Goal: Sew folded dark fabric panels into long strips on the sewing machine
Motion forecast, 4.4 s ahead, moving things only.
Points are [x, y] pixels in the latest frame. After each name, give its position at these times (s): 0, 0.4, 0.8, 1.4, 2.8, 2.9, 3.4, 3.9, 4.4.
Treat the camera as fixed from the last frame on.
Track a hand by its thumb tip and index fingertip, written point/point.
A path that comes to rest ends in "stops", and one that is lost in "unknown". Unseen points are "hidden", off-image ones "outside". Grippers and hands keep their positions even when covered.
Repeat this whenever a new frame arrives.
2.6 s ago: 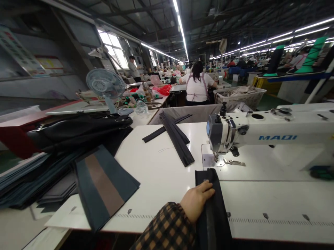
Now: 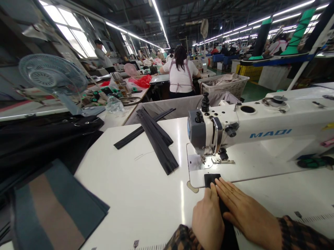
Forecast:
long black fabric strip: [223, 212] [217, 199] [216, 200] [216, 198] outside outside outside [229, 230] [224, 219]
left hand: [215, 204]/[215, 185] [207, 184]/[206, 170] [209, 184]/[208, 170] [207, 179]/[206, 168] unknown
right hand: [226, 211]/[215, 189] [216, 191]/[206, 173] [215, 188]/[205, 171] [215, 183]/[205, 170] unknown

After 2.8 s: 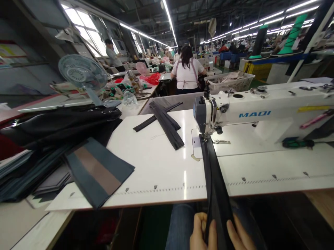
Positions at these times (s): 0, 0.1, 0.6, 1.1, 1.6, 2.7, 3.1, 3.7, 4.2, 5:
long black fabric strip: [217, 189] [217, 192] [221, 201] [217, 180] [214, 173] [211, 166] stops

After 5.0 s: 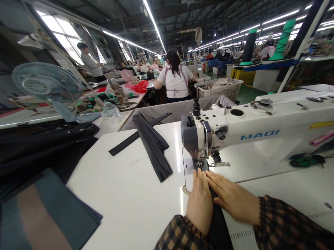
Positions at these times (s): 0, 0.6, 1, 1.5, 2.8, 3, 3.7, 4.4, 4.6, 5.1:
long black fabric strip: [216, 208] [216, 211] [212, 216] [219, 227] [210, 207] [211, 207] [210, 203] stops
left hand: [201, 192]/[207, 174] [208, 200]/[211, 188] [196, 209]/[210, 189] [204, 220]/[210, 193] [204, 233]/[200, 181] [207, 236]/[201, 181] [213, 239]/[202, 179] [215, 227]/[203, 174] [214, 224]/[205, 175] [212, 214]/[206, 173]

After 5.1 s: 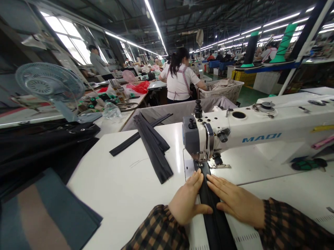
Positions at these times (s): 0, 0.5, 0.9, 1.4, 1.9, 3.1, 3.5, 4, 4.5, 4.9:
long black fabric strip: [211, 203] [211, 206] [216, 211] [212, 212] [212, 208] [210, 202] [209, 202] [210, 203] [210, 205] [211, 201]
left hand: [213, 218]/[207, 175] [219, 217]/[210, 189] [207, 205]/[209, 189] [206, 198]/[211, 194] [206, 229]/[208, 191] [210, 222]/[207, 181] [210, 215]/[208, 179] [208, 208]/[208, 180] [202, 197]/[208, 182] [203, 192]/[207, 178]
right hand: [219, 206]/[207, 186] [219, 208]/[208, 187] [219, 212]/[208, 189] [221, 215]/[210, 193] [224, 223]/[212, 198] [218, 207]/[207, 186] [217, 204]/[206, 183] [217, 202]/[206, 183] [217, 202]/[206, 184] [216, 200]/[205, 181]

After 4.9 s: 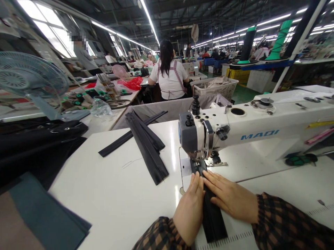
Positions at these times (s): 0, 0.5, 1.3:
long black fabric strip: [209, 201] [209, 200] [208, 192]
right hand: [214, 200]/[202, 181] [218, 206]/[205, 186] [218, 200]/[205, 183]

